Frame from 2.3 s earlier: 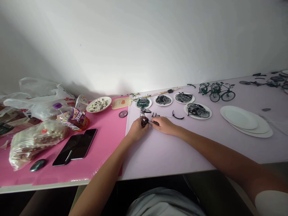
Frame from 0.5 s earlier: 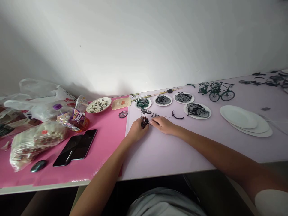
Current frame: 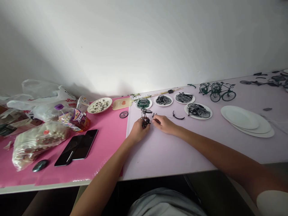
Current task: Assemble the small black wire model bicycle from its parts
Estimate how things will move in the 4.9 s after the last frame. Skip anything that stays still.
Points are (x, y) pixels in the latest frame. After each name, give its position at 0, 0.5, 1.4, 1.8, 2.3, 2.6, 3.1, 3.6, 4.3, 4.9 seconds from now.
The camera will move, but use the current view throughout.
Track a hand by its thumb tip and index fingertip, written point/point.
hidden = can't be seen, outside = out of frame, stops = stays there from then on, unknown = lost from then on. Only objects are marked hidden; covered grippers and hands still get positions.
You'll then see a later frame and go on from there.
left hand: (149, 124)/(149, 121) (149, 124)/(148, 120) (149, 123)/(149, 120) (149, 122)/(148, 119) (149, 122)/(147, 119) (149, 120)/(147, 118) (150, 119)/(147, 118) (149, 121)/(147, 118) (149, 118)/(142, 114) (147, 116)/(148, 119)
right hand: (153, 122)/(154, 124) (152, 120)/(155, 123) (153, 119)/(159, 124) (154, 121)/(155, 122) (153, 120)/(156, 122) (153, 119)/(156, 121) (152, 121)/(152, 117) (151, 121)/(152, 119) (151, 122)/(155, 123) (151, 124)/(154, 124)

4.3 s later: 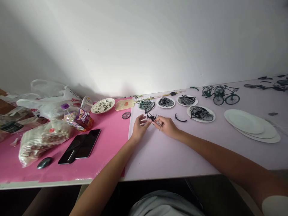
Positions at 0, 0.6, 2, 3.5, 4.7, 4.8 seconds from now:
black wire model bicycle frame: (151, 116) (150, 117) (149, 119) (150, 118) (146, 115) (145, 115)
left hand: (151, 120)/(145, 115) (150, 117)/(150, 121) (152, 123)/(150, 123) (154, 124)/(151, 121) (149, 120)/(147, 119) (148, 119)/(146, 118)
right hand: (154, 123)/(157, 124) (153, 125)/(156, 126) (154, 127)/(154, 127) (155, 127)/(155, 127) (163, 112)/(162, 117) (167, 108)/(164, 113)

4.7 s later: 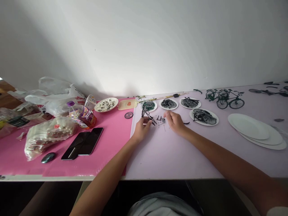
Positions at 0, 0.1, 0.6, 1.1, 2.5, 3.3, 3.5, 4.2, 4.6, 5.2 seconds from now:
black wire model bicycle frame: (148, 116) (148, 116) (148, 117) (150, 118) (155, 119) (155, 119) (155, 118) (150, 117) stops
left hand: (151, 121)/(150, 120) (150, 120)/(148, 119) (153, 121)/(150, 120) (154, 123)/(152, 121) (158, 127)/(155, 126) (158, 126)/(156, 124) (158, 125)/(156, 124) (152, 122)/(151, 119) stops
right hand: (166, 113)/(164, 118) (170, 109)/(166, 114) (166, 117)/(166, 118) (165, 120)/(163, 120) (160, 120)/(158, 122) (158, 123)/(157, 124) (157, 122)/(156, 122) (160, 122)/(156, 120) (166, 118)/(165, 118) (171, 129)/(170, 128)

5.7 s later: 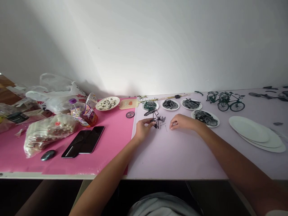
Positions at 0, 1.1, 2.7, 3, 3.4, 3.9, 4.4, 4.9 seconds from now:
small metal pin part: (171, 127) (165, 118) (157, 123) (157, 123) (157, 123) (160, 119) (157, 122) (157, 122)
right hand: (171, 130)/(171, 130) (165, 118)/(165, 119) (157, 124)/(157, 124) (157, 124)/(157, 124) (157, 124)/(157, 125) (161, 122)/(160, 122) (158, 123)/(156, 123) (158, 123)/(156, 123)

